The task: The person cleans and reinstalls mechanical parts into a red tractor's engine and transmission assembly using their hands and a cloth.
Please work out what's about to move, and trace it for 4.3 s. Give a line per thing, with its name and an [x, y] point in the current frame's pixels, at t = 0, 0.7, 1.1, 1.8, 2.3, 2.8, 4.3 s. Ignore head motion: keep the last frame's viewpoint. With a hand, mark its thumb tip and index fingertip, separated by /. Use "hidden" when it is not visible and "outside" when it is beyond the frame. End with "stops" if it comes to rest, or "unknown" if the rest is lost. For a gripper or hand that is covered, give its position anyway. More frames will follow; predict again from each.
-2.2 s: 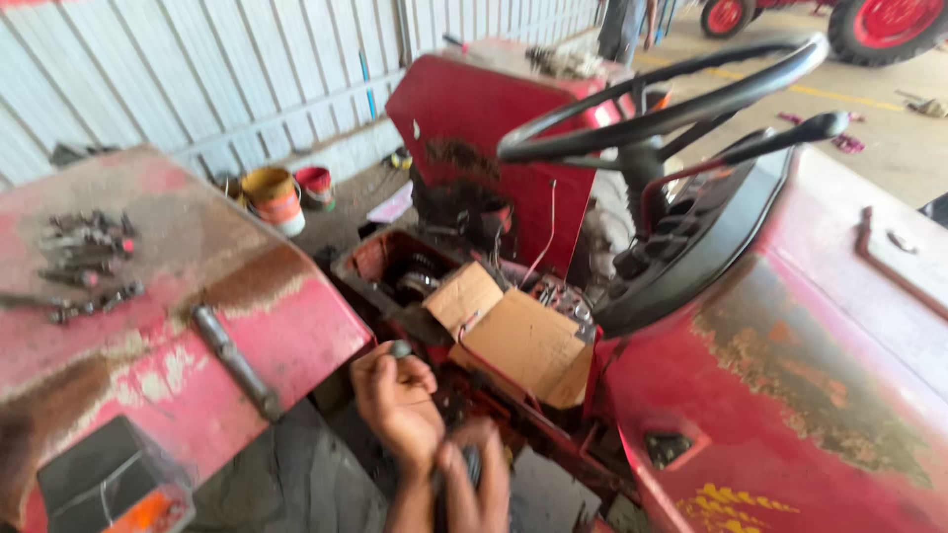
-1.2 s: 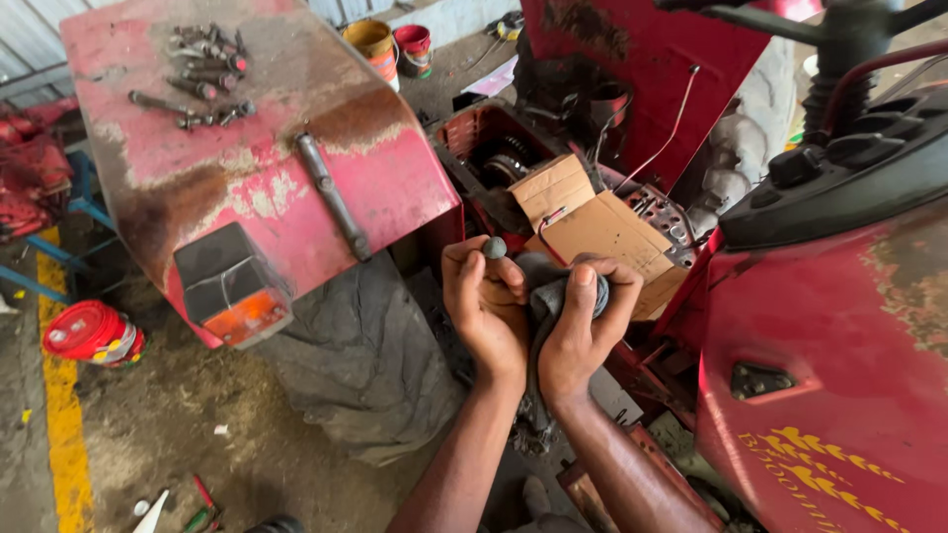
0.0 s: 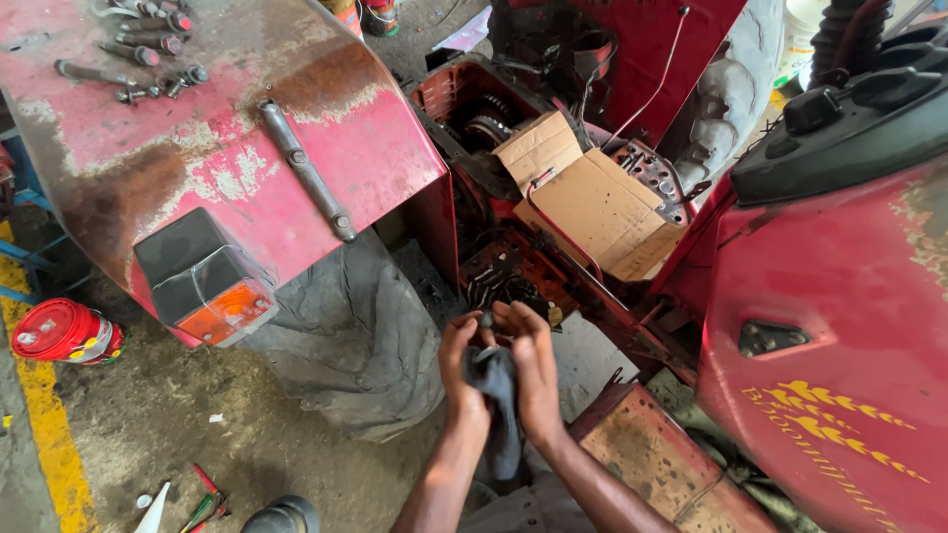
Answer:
dark grey cloth: [496, 400] [481, 362] [320, 458] outside outside outside outside
small grey-headed bolt: [486, 320] [503, 292] [336, 389] outside outside outside outside
left hand: [470, 324]/[479, 318] [467, 301]/[483, 300] [269, 406]/[292, 397] outside outside outside outside
right hand: [517, 341]/[511, 307] [515, 291]/[512, 286] [341, 382]/[340, 376] outside outside outside outside

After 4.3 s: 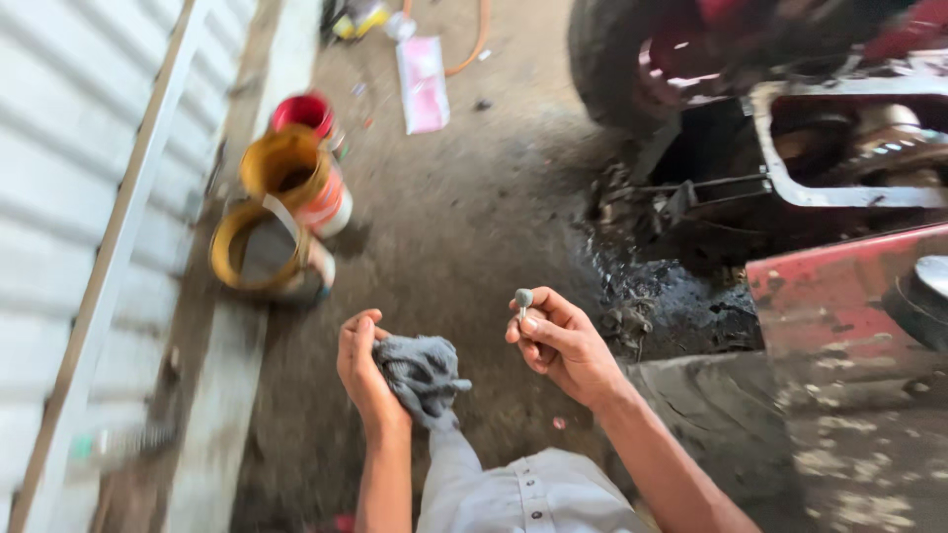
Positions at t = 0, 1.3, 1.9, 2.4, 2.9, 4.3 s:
dark grey cloth: [419, 378] [794, 46] outside outside outside outside
small grey-headed bolt: [523, 301] [858, 127] [912, 234] [898, 233] [904, 233] [891, 234]
left hand: [364, 320]/[376, 313] [841, 16]/[834, 31] outside outside outside outside
right hand: [529, 319]/[519, 305] [855, 133]/[863, 134] [918, 235]/[914, 238] [902, 235]/[892, 236] stops

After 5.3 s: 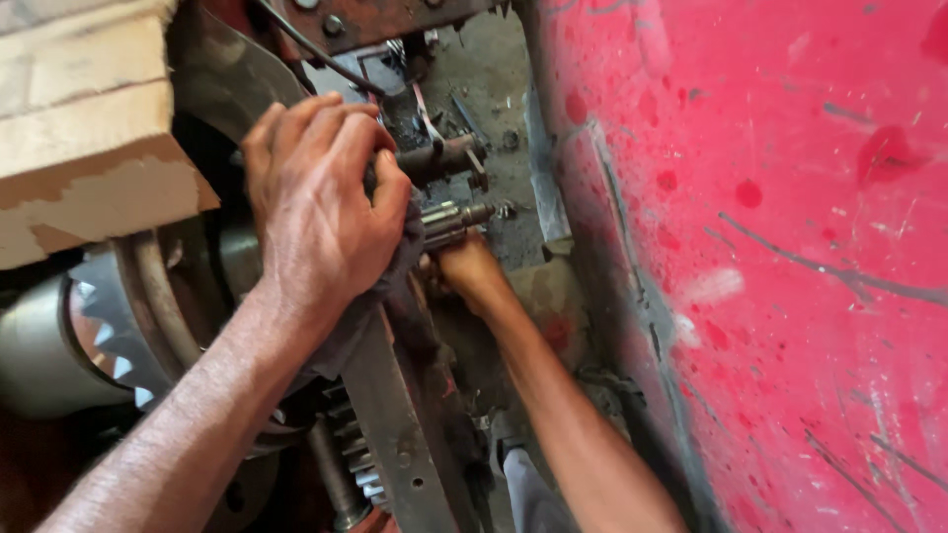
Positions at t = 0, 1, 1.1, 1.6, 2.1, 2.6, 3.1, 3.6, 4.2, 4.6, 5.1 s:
dark grey cloth: [378, 293] [382, 289] [378, 297] [376, 294] [372, 293] [380, 286] [379, 294] [378, 290] [383, 285] [379, 294] [369, 276]
left hand: [387, 158]/[377, 147] [376, 167]/[377, 157] [375, 168]/[376, 160] [382, 160]/[378, 157] [373, 163]/[372, 152] [380, 160]/[377, 156] [383, 159]/[378, 154] [387, 153]/[377, 146] [382, 153]/[377, 147] [385, 151]/[374, 139] [361, 154]/[371, 154]
right hand: [434, 246]/[424, 257] [427, 234]/[428, 243] [432, 232]/[428, 238] [429, 234]/[429, 239] [427, 231]/[424, 240] [428, 229]/[427, 239] [429, 227]/[426, 232] [426, 231]/[422, 243] [432, 232]/[433, 237] [430, 235]/[427, 240] [432, 262]/[433, 275]

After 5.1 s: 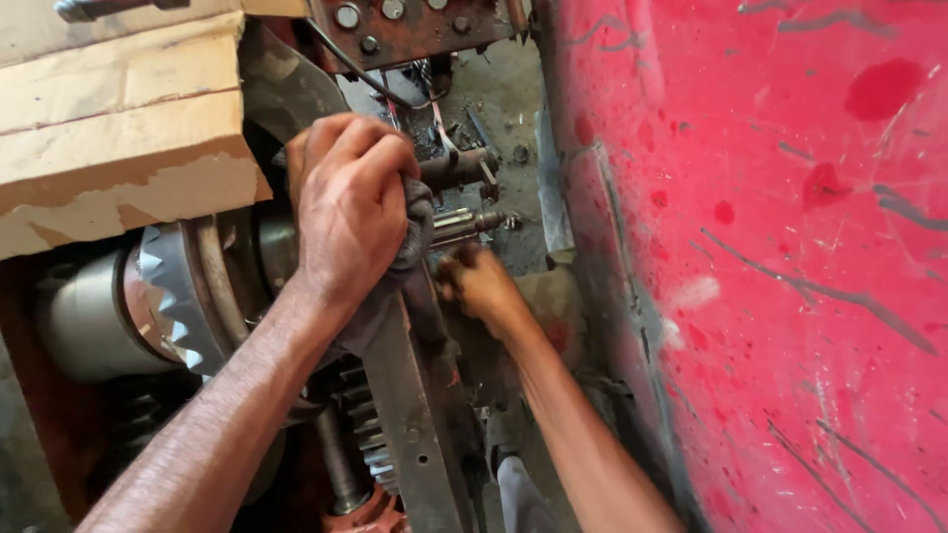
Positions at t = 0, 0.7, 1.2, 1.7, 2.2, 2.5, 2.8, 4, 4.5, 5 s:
dark grey cloth: [394, 277] [388, 260] [395, 251] [393, 245] [391, 244] [391, 254] [371, 284] [389, 254] stops
small grey-headed bolt: hidden hidden hidden hidden hidden hidden hidden [429, 251] [421, 231] [412, 208]
left hand: [394, 172]/[403, 173] [364, 164]/[370, 164] [363, 164]/[374, 167] [361, 159]/[376, 158] [360, 163]/[370, 161] [364, 165]/[374, 163] [417, 173]/[383, 172] [361, 125]/[358, 143] stops
right hand: [444, 270]/[444, 282] [436, 238]/[438, 254] [409, 173]/[414, 183] [409, 188]/[415, 199] [416, 165]/[419, 182] [414, 161]/[421, 182] [416, 165]/[422, 186] [433, 220]/[433, 239] [430, 216]/[434, 221] [427, 219]/[432, 220]

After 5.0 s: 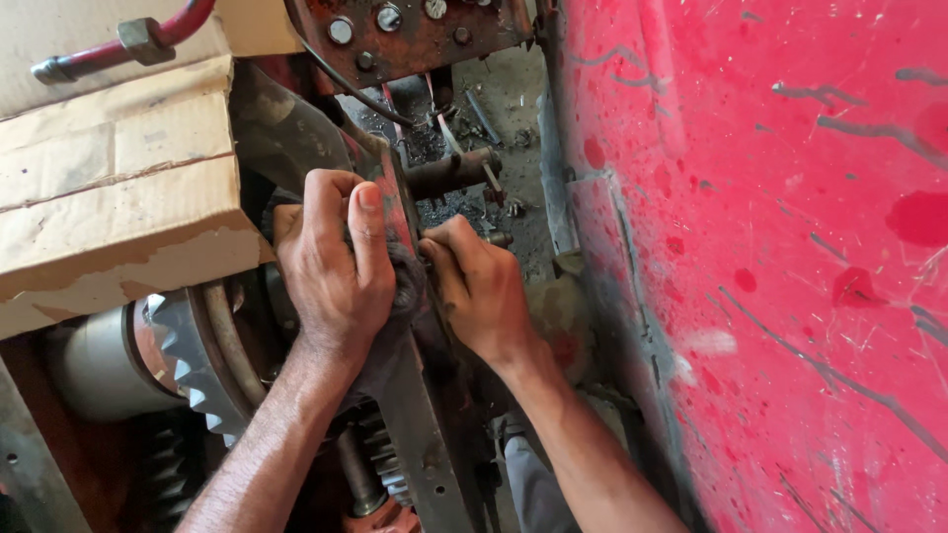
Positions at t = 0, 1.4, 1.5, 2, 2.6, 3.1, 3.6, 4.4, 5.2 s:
right hand: [436, 265]/[441, 266] [454, 286]/[448, 288] [453, 281]/[449, 288] [455, 267]/[448, 280] [454, 277]/[445, 288] [464, 261]/[466, 270] [431, 214]/[430, 206] [421, 195]/[426, 195] [422, 191]/[425, 183]

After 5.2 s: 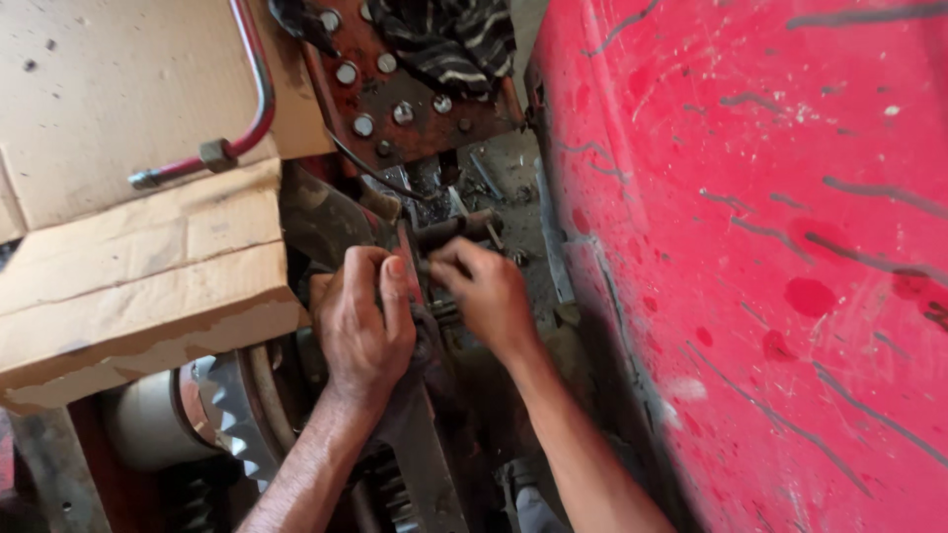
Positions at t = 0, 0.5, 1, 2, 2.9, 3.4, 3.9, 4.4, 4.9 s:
dark grey cloth: [415, 378] [417, 372] [414, 363] [412, 386] [405, 378] [418, 376] outside hidden hidden
small grey-headed bolt: hidden [431, 278] [424, 260] [435, 275] [429, 261] [530, 364] hidden hidden hidden
left hand: [391, 258]/[387, 264] [395, 255]/[390, 262] [392, 252]/[388, 260] [393, 256]/[391, 266] [388, 253]/[386, 261] [405, 266]/[392, 272] outside unknown
right hand: [431, 257]/[433, 250] [429, 255]/[433, 250] [432, 267]/[436, 263] [435, 261]/[439, 256] [429, 255]/[432, 249] [556, 377]/[538, 370] unknown

